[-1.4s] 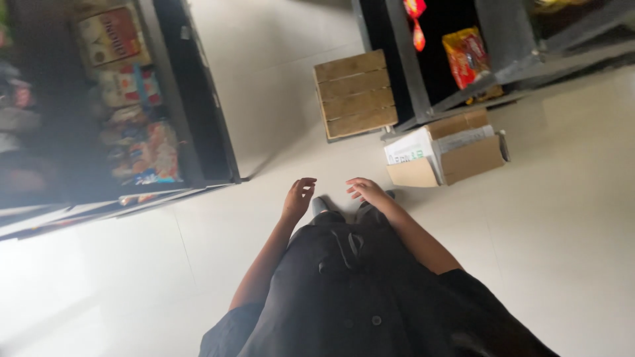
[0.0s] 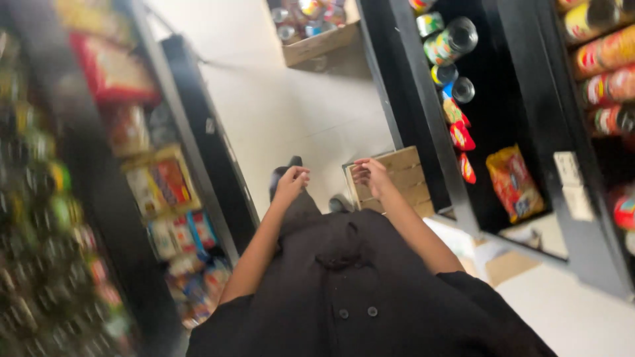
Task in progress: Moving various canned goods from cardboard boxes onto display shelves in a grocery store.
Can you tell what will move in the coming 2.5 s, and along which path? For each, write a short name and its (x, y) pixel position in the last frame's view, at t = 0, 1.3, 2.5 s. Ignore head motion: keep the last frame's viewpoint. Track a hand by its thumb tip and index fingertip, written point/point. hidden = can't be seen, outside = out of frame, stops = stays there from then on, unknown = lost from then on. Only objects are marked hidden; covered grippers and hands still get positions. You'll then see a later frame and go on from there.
left hand: (304, 173)/(308, 172) (274, 94)/(278, 95) (284, 40)/(280, 26)
right hand: (364, 165)/(357, 163) (355, 138)/(350, 135) (381, 101)/(378, 100)

